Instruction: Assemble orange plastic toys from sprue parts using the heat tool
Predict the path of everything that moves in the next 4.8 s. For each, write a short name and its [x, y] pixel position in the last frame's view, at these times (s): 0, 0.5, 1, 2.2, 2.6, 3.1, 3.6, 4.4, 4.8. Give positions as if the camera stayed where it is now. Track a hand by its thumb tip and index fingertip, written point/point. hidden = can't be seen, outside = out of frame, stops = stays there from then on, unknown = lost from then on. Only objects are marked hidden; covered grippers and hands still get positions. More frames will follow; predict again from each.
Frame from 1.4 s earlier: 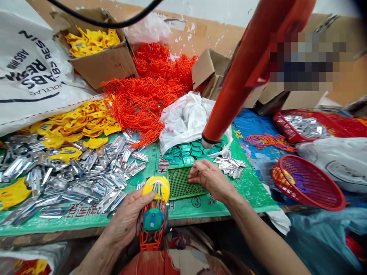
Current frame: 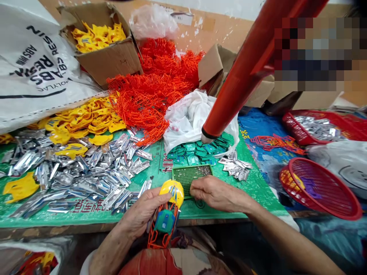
right hand: [192, 188]/[198, 198] [193, 182]/[190, 189] [202, 181]/[196, 184] [197, 186]/[199, 191] [203, 188]/[200, 192] [197, 199]/[195, 194] [197, 199]/[196, 198] [199, 196]/[196, 194] [200, 201]/[196, 196]

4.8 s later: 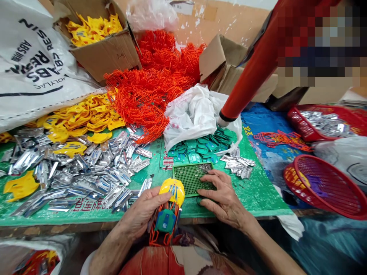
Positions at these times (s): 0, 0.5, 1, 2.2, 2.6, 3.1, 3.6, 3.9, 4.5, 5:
right hand: [202, 200]/[197, 195] [200, 197]/[198, 186] [200, 198]/[197, 191] [195, 200]/[195, 192] [200, 198]/[199, 191] [196, 201]/[196, 193] [198, 199]/[196, 191] [195, 198]/[194, 191] [196, 195]/[194, 186] [202, 189]/[199, 180]

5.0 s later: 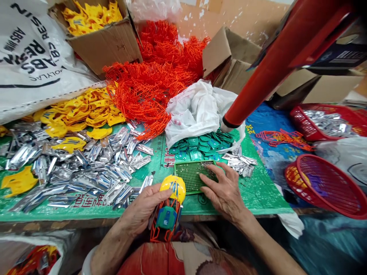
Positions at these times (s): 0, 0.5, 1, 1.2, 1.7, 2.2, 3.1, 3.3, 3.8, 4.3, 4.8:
red electric screwdriver: [278, 57] [278, 57] [278, 57] [256, 42] [282, 114] [276, 150] [277, 151] [275, 151] [315, 141] [292, 142] [290, 143]
toy car with yellow hood: [167, 210] [167, 211] [168, 209] [170, 212] [170, 211] [174, 212] [174, 213] [174, 213] [180, 214] stops
left hand: [175, 190]/[180, 191] [174, 190]/[179, 190] [177, 189]/[179, 191] [179, 193]/[181, 192] [178, 192]/[180, 191] [182, 194]/[182, 192] [181, 193]/[183, 190] [182, 193]/[184, 190] [188, 193]/[190, 195] stops
right hand: [203, 187]/[201, 178] [209, 182]/[206, 173] [264, 132]/[275, 108] [242, 104]/[238, 66] [220, 145]/[228, 140] [224, 165]/[231, 161] [222, 167]/[231, 156] [221, 167]/[228, 157] [241, 160]/[255, 126] [212, 172]/[230, 132] [207, 174]/[217, 152]

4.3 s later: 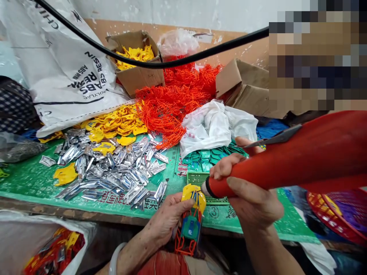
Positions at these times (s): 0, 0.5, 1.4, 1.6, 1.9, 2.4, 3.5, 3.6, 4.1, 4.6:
red electric screwdriver: [295, 157] [295, 158] [306, 164] [321, 161] [292, 166] [291, 169] [317, 168] [313, 169] [294, 174] [295, 181]
left hand: [199, 201]/[202, 204] [200, 201]/[201, 203] [200, 203]/[200, 205] [199, 200]/[199, 202] [198, 199]/[199, 200] [198, 200]/[199, 201] [199, 200]/[198, 202] [199, 200]/[197, 201] [196, 196]/[195, 199] [196, 197]/[195, 198]
right hand: [224, 175]/[240, 145] [220, 178]/[229, 161] [218, 183]/[222, 166] [233, 176]/[239, 165] [232, 179]/[239, 170] [235, 180]/[243, 171] [253, 178]/[269, 146] [251, 182]/[267, 145] [227, 191]/[241, 152] [217, 194]/[233, 157]

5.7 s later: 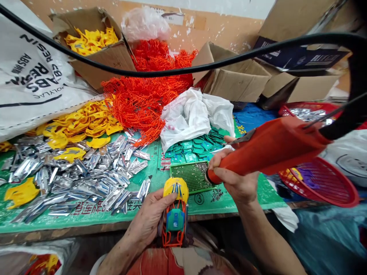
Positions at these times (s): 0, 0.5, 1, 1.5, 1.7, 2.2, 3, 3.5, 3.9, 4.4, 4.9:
red electric screwdriver: [267, 150] [260, 149] [256, 147] [270, 149] [258, 151] [258, 152] [263, 163] [263, 145] [136, 179] hidden [22, 208]
toy car with yellow hood: [174, 213] [175, 213] [177, 213] [178, 214] [178, 215] [178, 215] [177, 216] [175, 218] [140, 235] hidden hidden
left hand: [181, 194]/[182, 193] [180, 195]/[182, 195] [178, 195]/[182, 192] [179, 191]/[184, 191] [178, 191]/[183, 193] [177, 191]/[182, 193] [177, 193]/[181, 191] [167, 186]/[176, 194] [141, 209]/[142, 209] unknown
right hand: [213, 167]/[220, 161] [210, 166]/[216, 160] [211, 164]/[217, 156] [214, 174]/[227, 133] [195, 180]/[209, 138] [195, 181]/[207, 139] [185, 191]/[194, 157] [195, 178]/[209, 135] unknown

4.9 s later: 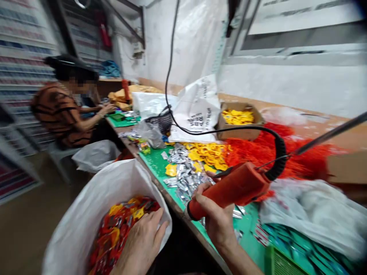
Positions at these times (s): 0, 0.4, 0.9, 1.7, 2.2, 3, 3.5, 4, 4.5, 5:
red electric screwdriver: [229, 189] outside outside outside stops
orange plastic toy frame: hidden hidden hidden [257, 217] [251, 229] outside [264, 274] [260, 258] [271, 269] [261, 261]
teal plastic roof piece: hidden hidden hidden hidden hidden [267, 252] [283, 272] [278, 273] outside outside
left hand: [166, 221]/[171, 212] [241, 205]/[243, 205] [253, 190]/[251, 183] [245, 213]/[238, 214] [240, 221]/[234, 218] [248, 233]/[262, 248] [260, 250]/[260, 243] [276, 266]/[259, 238] [281, 263]/[272, 256] [271, 254]/[265, 248]
right hand: [199, 194]/[204, 191] [353, 231]/outside unknown

